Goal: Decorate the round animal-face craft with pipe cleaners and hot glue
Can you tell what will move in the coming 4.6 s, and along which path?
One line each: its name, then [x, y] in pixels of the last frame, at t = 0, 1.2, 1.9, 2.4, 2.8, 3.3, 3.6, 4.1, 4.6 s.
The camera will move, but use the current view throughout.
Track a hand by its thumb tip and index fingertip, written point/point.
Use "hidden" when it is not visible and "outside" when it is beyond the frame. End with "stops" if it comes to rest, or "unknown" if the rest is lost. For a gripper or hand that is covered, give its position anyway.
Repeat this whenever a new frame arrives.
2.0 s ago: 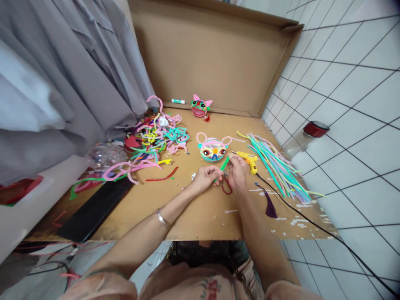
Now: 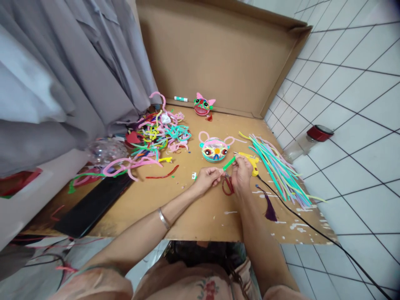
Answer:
short green pipe cleaner: [229, 164] [212, 173] [221, 164] [227, 161] [226, 160] [214, 155] [206, 157] [201, 156] [203, 156]
left hand: [226, 169]/[224, 177] [219, 162]/[217, 168] [214, 158]/[216, 166] [220, 167]/[219, 171] [218, 161]/[216, 168] [203, 150]/[202, 156] [204, 148]/[199, 157] [199, 144]/[198, 156] [202, 147]/[200, 159]
right hand: [236, 157]/[237, 159] [220, 158]/[218, 156] [234, 154]/[235, 159] [238, 153]/[239, 158] [235, 154]/[239, 158] [226, 158]/[227, 160] [216, 161]/[218, 164] [210, 165]/[207, 169] [210, 169]/[209, 172]

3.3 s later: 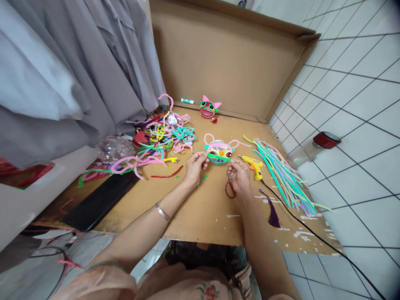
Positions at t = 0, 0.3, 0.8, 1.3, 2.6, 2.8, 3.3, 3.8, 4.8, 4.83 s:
short green pipe cleaner: [219, 157] [211, 159] [206, 158] [207, 158] [205, 161] [204, 162] [201, 161] [200, 160] [215, 158] [215, 158]
left hand: [209, 152]/[206, 158] [209, 151]/[204, 159] [204, 146]/[202, 158] [207, 149]/[205, 161] [207, 149]/[207, 151] [205, 150]/[206, 151] [201, 147]/[202, 149] [199, 148]/[200, 148] [205, 149]/[202, 148] [205, 149]/[202, 148]
right hand: [230, 161]/[231, 163] [221, 164]/[223, 167] [214, 167]/[212, 172] [214, 171]/[213, 174] [209, 176]/[211, 181] [208, 177]/[210, 182] [203, 174]/[202, 180] [201, 174]/[201, 181] [225, 166]/[224, 172] [225, 165]/[224, 171]

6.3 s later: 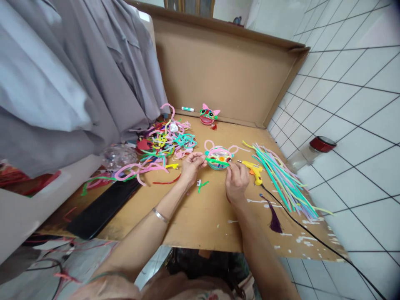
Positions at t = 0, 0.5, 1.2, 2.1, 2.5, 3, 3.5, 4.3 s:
short green pipe cleaner: [217, 163] [217, 156] [221, 151] stops
left hand: [207, 157]/[201, 156] [208, 152]/[202, 151] [210, 150]/[208, 150] stops
right hand: [230, 167]/[227, 163] [228, 161]/[223, 160] [234, 152]/[233, 154] [231, 154]/[231, 158] [233, 152]/[232, 156] [232, 154]/[233, 160] [231, 154]/[231, 158] [230, 154]/[230, 157]

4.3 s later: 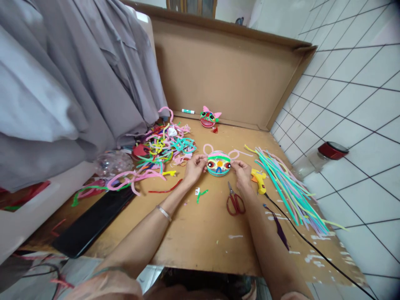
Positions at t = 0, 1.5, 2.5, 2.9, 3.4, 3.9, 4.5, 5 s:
short green pipe cleaner: [219, 158] [219, 164] [219, 163] [219, 159] [217, 159] [221, 159] [220, 160] [224, 185]
left hand: [210, 158]/[207, 160] [209, 163]/[206, 164] [208, 163]/[205, 165] [208, 164]/[205, 165] [208, 163]/[205, 165] [210, 164]/[207, 165] [208, 163]/[206, 164] [225, 190]/[226, 191]
right hand: [231, 161]/[231, 164] [230, 164]/[232, 168] [231, 167]/[231, 168] [231, 168]/[231, 168] [236, 167]/[234, 168] [238, 161]/[234, 152] [234, 160]/[232, 162] [227, 185]/[224, 185]

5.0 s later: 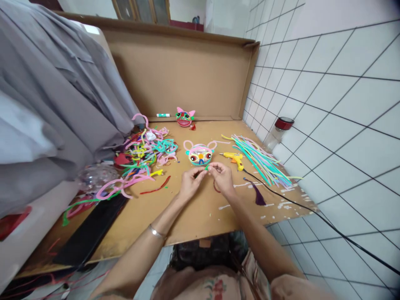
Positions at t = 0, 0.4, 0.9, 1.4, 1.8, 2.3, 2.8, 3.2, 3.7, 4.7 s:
short green pipe cleaner: [206, 168] [211, 170] [204, 165] [193, 172] [194, 173] [195, 173] stops
yellow hot glue gun: [236, 158] [232, 156] [239, 153] [221, 159] [222, 159] [222, 159] [225, 159] [223, 160] [223, 160] hidden
left hand: [207, 172]/[209, 173] [214, 172]/[211, 172] [210, 169]/[206, 171] [198, 163]/[196, 164] [200, 164]/[197, 165] [201, 164]/[198, 164] [201, 164]/[199, 165] [202, 165]/[199, 165] stops
right hand: [208, 167]/[206, 168] [230, 158]/[239, 159] [236, 159]/[243, 158] [215, 165]/[224, 161] [216, 165]/[226, 160] stops

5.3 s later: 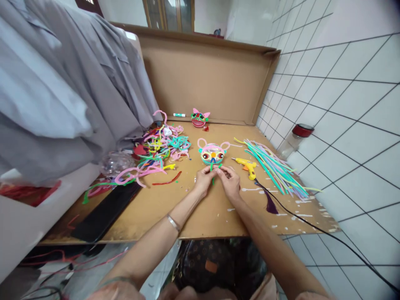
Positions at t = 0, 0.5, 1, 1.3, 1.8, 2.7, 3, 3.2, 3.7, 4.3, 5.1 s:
short green pipe cleaner: [212, 173] [218, 177] [222, 176] [221, 176] [219, 177] [219, 177] [219, 178] [219, 178] [217, 178] [221, 171] [221, 172]
left hand: [222, 169]/[218, 168] [224, 171]/[221, 169] [225, 172]/[221, 170] [222, 169]/[219, 169] [222, 170]/[218, 170] [222, 169]/[218, 169] [222, 170]/[219, 168] [222, 170]/[220, 169] [220, 172]/[220, 171] [220, 173]/[222, 174] [220, 174]/[224, 175]

